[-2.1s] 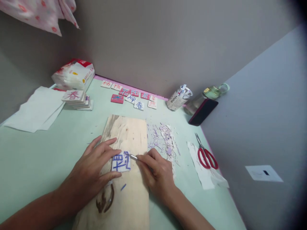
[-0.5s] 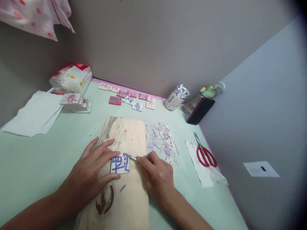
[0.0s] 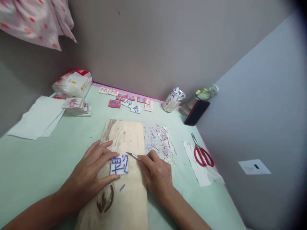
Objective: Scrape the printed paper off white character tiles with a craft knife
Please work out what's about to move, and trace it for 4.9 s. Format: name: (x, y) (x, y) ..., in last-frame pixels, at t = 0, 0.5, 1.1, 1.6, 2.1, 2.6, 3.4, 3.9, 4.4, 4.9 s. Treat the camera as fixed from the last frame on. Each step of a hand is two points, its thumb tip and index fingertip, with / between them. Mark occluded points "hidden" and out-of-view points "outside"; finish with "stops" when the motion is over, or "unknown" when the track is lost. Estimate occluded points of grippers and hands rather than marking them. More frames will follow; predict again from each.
white character tile: (119, 165) (124, 166) (130, 167) (135, 160) (137, 160) (136, 158) (136, 157) (137, 157) (146, 157) (130, 158)
silver craft knife: (137, 158) (149, 156) (148, 166) (144, 169) (140, 171) (137, 172) (137, 172) (145, 164) (162, 147) (152, 150)
left hand: (118, 172)/(118, 157) (109, 162)/(129, 163) (118, 165)/(136, 152) (133, 160)/(132, 157) (134, 163)/(132, 159) (135, 159)/(131, 159) (135, 161)/(128, 156) (136, 165)/(130, 156) (136, 172)/(139, 167) (125, 166)/(126, 149)
right hand: (144, 160)/(138, 160) (151, 156)/(146, 153) (133, 175)/(133, 168) (143, 168)/(139, 169) (143, 171)/(137, 166) (144, 171)/(138, 162) (146, 171)/(139, 161) (144, 165)/(139, 164) (156, 151)/(153, 152) (150, 154)/(146, 154)

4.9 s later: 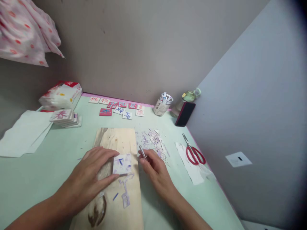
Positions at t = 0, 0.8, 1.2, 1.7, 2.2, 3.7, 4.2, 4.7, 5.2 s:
white character tile: (122, 164) (116, 165) stops
silver craft knife: (143, 154) (133, 170) (132, 169) (130, 164) (132, 167) (131, 164) (130, 160) (132, 163) (130, 165)
right hand: (141, 157)/(138, 159) (139, 171)/(133, 169) (139, 170)/(133, 167) (139, 167)/(132, 165) (137, 167)/(131, 165) (138, 164)/(132, 165) (138, 162)/(133, 164) (139, 164)/(133, 166) (137, 166)/(131, 168)

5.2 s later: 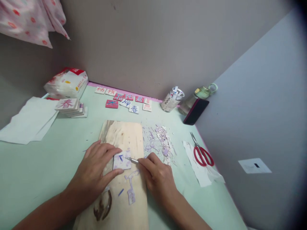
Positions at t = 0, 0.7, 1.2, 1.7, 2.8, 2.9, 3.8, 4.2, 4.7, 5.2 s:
silver craft knife: (137, 162) (138, 163) (141, 157) (135, 165) (134, 166) (135, 168) (134, 164) (135, 159) (136, 167) (140, 165)
right hand: (143, 164)/(137, 165) (146, 165)/(140, 164) (148, 159)/(142, 159) (142, 168)/(136, 167) (142, 168)/(136, 168) (143, 169)/(136, 169) (141, 167)/(136, 167) (143, 163)/(137, 163) (144, 168)/(139, 167) (146, 165)/(141, 166)

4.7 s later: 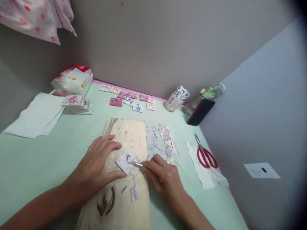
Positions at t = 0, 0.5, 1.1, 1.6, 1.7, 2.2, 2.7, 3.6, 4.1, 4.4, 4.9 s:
white character tile: (127, 162) (127, 161) (126, 162) (126, 161) (127, 160) (126, 158) (98, 129) (128, 164) (127, 163) (126, 165) (126, 168)
silver craft knife: (140, 165) (143, 163) (140, 159) (141, 158) (146, 154) (158, 148) (97, 208) (147, 155) (154, 146) (150, 159) (140, 173)
left hand: (124, 169)/(121, 149) (124, 169)/(125, 154) (124, 169)/(125, 153) (124, 168)/(122, 149) (124, 168)/(121, 150) (120, 163)/(129, 151) (99, 133)/(91, 120) (120, 154)/(132, 163) (124, 171)/(128, 149) (118, 171)/(126, 149) (123, 174)/(126, 159)
right hand: (147, 166)/(142, 165) (150, 164)/(144, 164) (147, 161)/(143, 162) (145, 158)/(142, 160) (150, 156)/(146, 157) (159, 151)/(157, 148) outside/(77, 224) (137, 164)/(139, 166) (149, 150)/(145, 144) (155, 165)/(147, 154) (151, 184)/(141, 172)

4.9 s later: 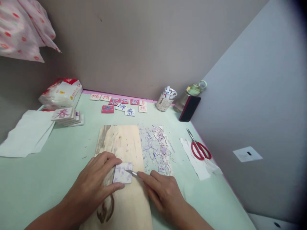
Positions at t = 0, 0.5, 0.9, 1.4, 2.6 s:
silver craft knife: (137, 175) (139, 176) (139, 180) (140, 181) (137, 166)
right hand: (148, 185)/(138, 174) (150, 186)/(140, 176) (150, 189)/(140, 179) (150, 191)/(141, 179) (146, 179)/(140, 169)

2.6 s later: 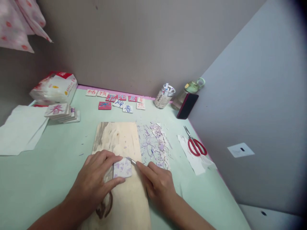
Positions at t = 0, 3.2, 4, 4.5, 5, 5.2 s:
silver craft knife: (135, 163) (133, 163) (141, 157) (145, 171) (134, 167) (136, 167)
left hand: (123, 175)/(122, 160) (122, 178)/(120, 159) (116, 173)/(119, 155) (129, 199)/(131, 177) (138, 213)/(134, 175) (142, 216)/(137, 175)
right hand: (145, 175)/(139, 166) (170, 119)/(167, 119) (147, 162)/(145, 163) (149, 175)/(140, 167) (146, 178)/(135, 169) (148, 179)/(138, 168)

